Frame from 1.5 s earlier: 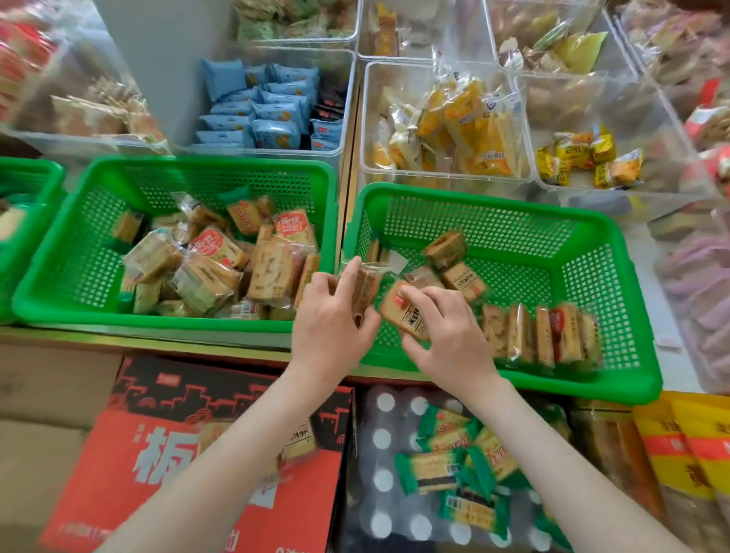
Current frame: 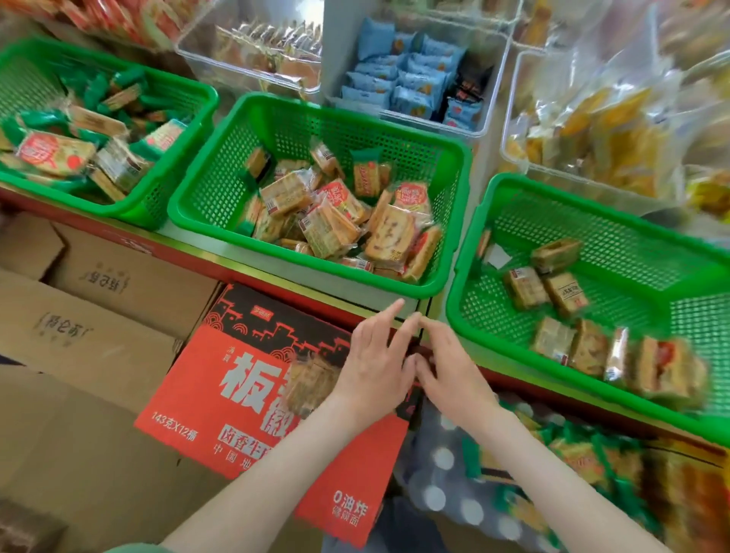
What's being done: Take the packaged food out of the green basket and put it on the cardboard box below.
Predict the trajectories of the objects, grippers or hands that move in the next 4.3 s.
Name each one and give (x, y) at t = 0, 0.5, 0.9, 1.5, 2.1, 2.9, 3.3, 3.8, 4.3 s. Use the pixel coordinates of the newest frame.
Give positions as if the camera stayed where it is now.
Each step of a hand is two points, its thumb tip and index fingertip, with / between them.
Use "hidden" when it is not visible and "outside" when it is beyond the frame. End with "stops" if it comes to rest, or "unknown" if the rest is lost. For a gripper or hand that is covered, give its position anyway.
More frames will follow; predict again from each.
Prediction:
clear cracker pack with barcode: (526, 287) (526, 287) (558, 286) (550, 268) (351, 337) (322, 370) (310, 384) stops
tan cracker pack with black lettering: (566, 293) (566, 293) (566, 293) (558, 281) (411, 356) (367, 383) hidden hidden hidden
clear-wrapped golden biscuit pack: (618, 356) (618, 356) (618, 356) (618, 356) (618, 356) (618, 356) (618, 356) (618, 356) (605, 349)
left hand: (411, 354)/(412, 314) (494, 272)/(502, 227) (527, 288)/(557, 249) (556, 283)/(527, 256) (370, 347)/(332, 318) (349, 373)/(328, 326) (484, 322)/(489, 290) (550, 362)/(590, 325) (552, 345)/(573, 307)
right hand: (415, 351)/(413, 312) (513, 301)/(537, 263) (541, 302)/(560, 264) (562, 302)/(574, 262) (401, 377)/(419, 327) (379, 378)/(390, 339) (532, 345)/(535, 309) (595, 371)/(617, 314) (599, 368)/(603, 312)

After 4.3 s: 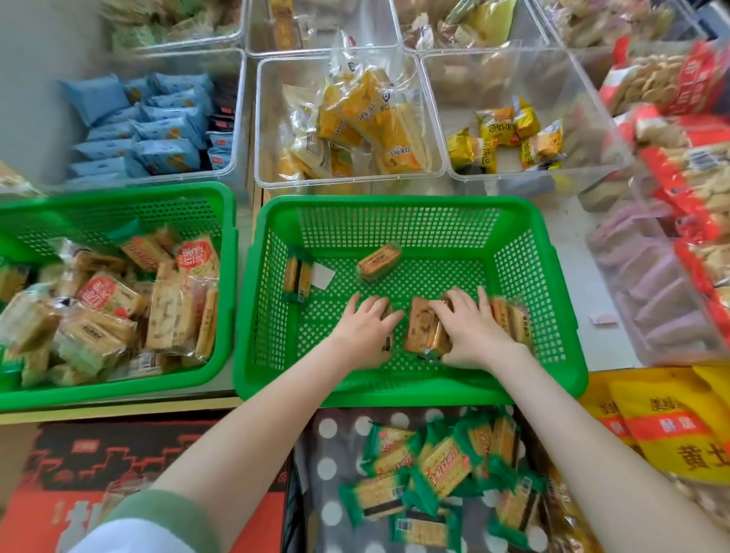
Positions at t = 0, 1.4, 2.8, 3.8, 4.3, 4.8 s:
clear cracker pack with barcode: (386, 331) (344, 344) (344, 344) (344, 344) (359, 338) (375, 332)
clear-wrapped speckled biscuit pack: (420, 326) (316, 326) outside outside stops
clear-wrapped golden biscuit pack: (439, 334) hidden outside outside stops
red-label biscuit pack: (501, 316) (501, 316) (501, 316) (501, 316) (501, 316) (466, 320)
left hand: (391, 351)/(401, 302) (309, 336)/(299, 302) outside outside (331, 362)/(347, 328) (366, 342)/(374, 297)
right hand: (440, 356)/(429, 296) (407, 348)/(365, 302) outside outside (431, 360)/(456, 309) (459, 336)/(469, 302)

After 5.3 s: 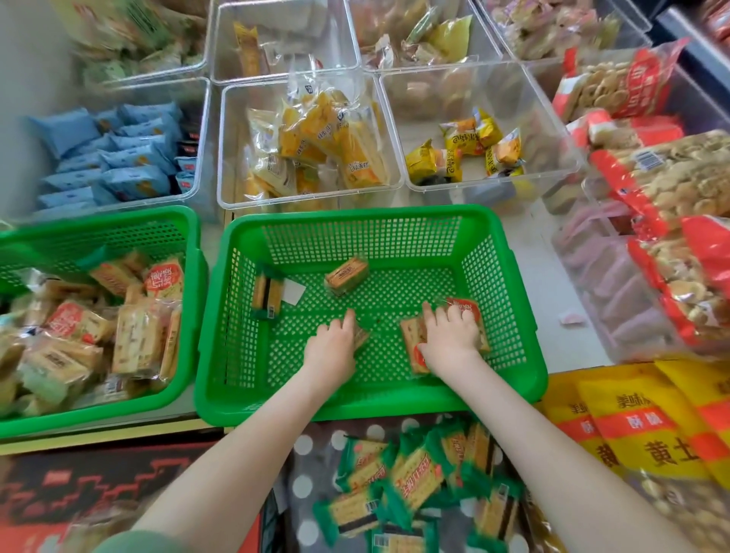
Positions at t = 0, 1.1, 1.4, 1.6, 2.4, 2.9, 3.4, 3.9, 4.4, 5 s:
clear cracker pack with barcode: (357, 337) (297, 322) (104, 380) outside outside outside stops
red-label biscuit pack: (415, 344) (415, 344) (415, 344) (415, 344) (415, 344) (415, 344) (415, 344) (415, 344) (390, 344) (359, 302)
red-label biscuit pack: (462, 316) (364, 295) (204, 332) (14, 416) outside outside stops
clear-wrapped speckled biscuit pack: (416, 338) (416, 338) (416, 338) (416, 338) (416, 338) (416, 338) (400, 329) (383, 319) (347, 332) (307, 317)
left hand: (343, 357)/(346, 303) (310, 338)/(280, 291) (145, 387)/(93, 335) outside outside outside (312, 369)/(321, 334) (369, 355)/(371, 291) (331, 343)/(339, 309) (315, 339)/(293, 295)
right hand: (419, 336)/(427, 295) (361, 318)/(370, 268) (185, 372)/(185, 312) outside outside outside (392, 356)/(411, 299) (384, 340)/(386, 285) (391, 378)/(394, 308) (358, 328)/(369, 272)

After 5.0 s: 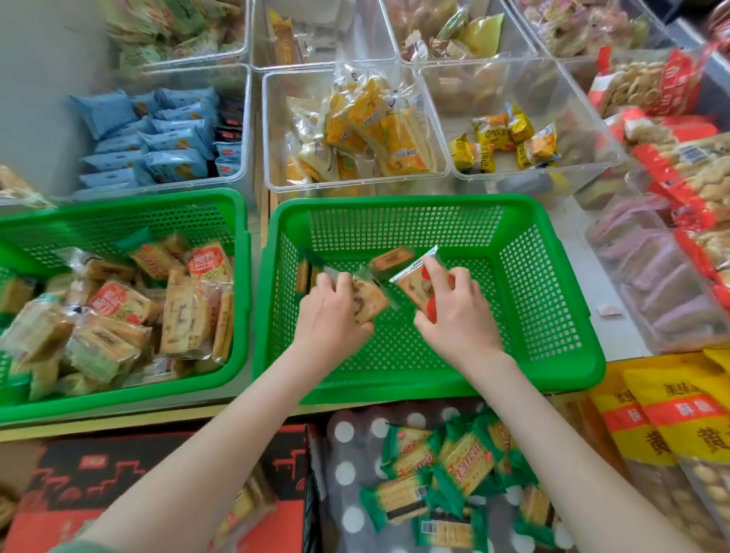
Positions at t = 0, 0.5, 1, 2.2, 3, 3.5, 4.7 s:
red-label biscuit pack: (419, 284) (102, 374) outside outside stops
clear-wrapped speckled biscuit pack: (365, 299) (49, 389) outside hidden hidden hidden hidden
red-label biscuit pack: hidden (175, 374) hidden (264, 345) (131, 389) outside outside
left hand: (370, 322)/(347, 278) (76, 399)/(86, 382) outside (249, 377)/(250, 333) (147, 408)/(107, 362) outside outside
right hand: (416, 310)/(428, 255) (106, 406)/(109, 327) outside (275, 366)/(296, 308) (140, 417)/(131, 348) outside outside

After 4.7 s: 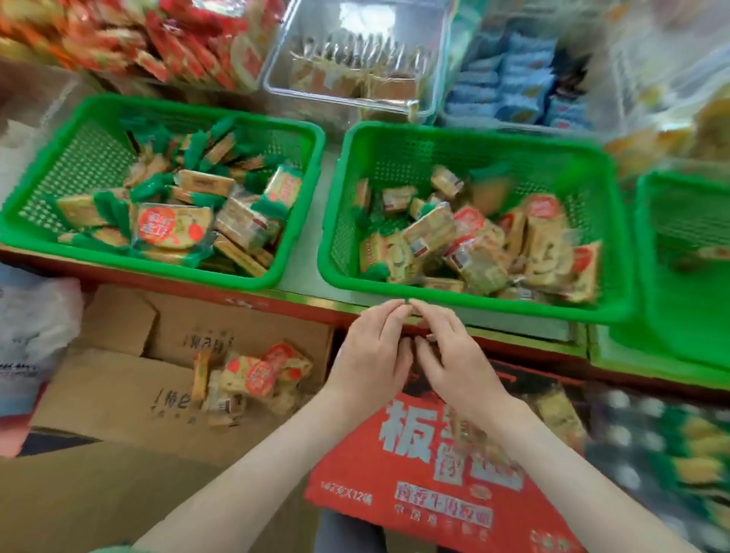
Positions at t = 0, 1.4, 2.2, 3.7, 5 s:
small tan cracker pack: (705, 257) (703, 288) (527, 525) hidden (518, 514)
green-ended cracker pack: (620, 249) (620, 249) hidden (619, 246) (639, 416)
left hand: (404, 337)/(405, 310) (650, 296)/(638, 271) (449, 480)/(462, 442) (627, 295)/(607, 252) (554, 426)/(536, 388)
right hand: (419, 337)/(409, 300) (710, 301)/(709, 277) (523, 544)/(535, 488) (606, 248)/(607, 248) (640, 430)/(662, 412)

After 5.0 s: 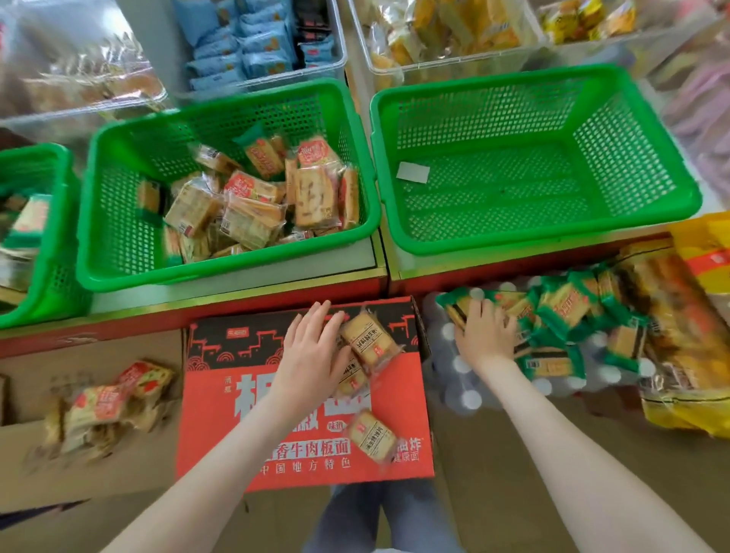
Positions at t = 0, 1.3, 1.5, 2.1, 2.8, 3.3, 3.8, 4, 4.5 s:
green-ended cracker pack: (461, 309) hidden hidden (357, 404) hidden hidden hidden hidden hidden
clear cracker pack with barcode: (251, 221) (257, 218) (257, 217) (98, 325) outside outside outside stops
long speckled biscuit pack: (315, 196) (315, 196) (301, 175) (225, 320) (67, 422) (21, 415) (28, 414) stops
left hand: (344, 345)/(337, 317) (243, 229)/(273, 200) (229, 234)/(243, 201) (93, 356)/(73, 311) outside outside outside outside (185, 240)/(195, 202)
right hand: (458, 321)/(476, 298) (298, 211)/(307, 148) (290, 209)/(289, 133) (211, 367)/(194, 294) (61, 457)/(35, 401) (7, 438)/(1, 398) outside outside (271, 224)/(244, 194)

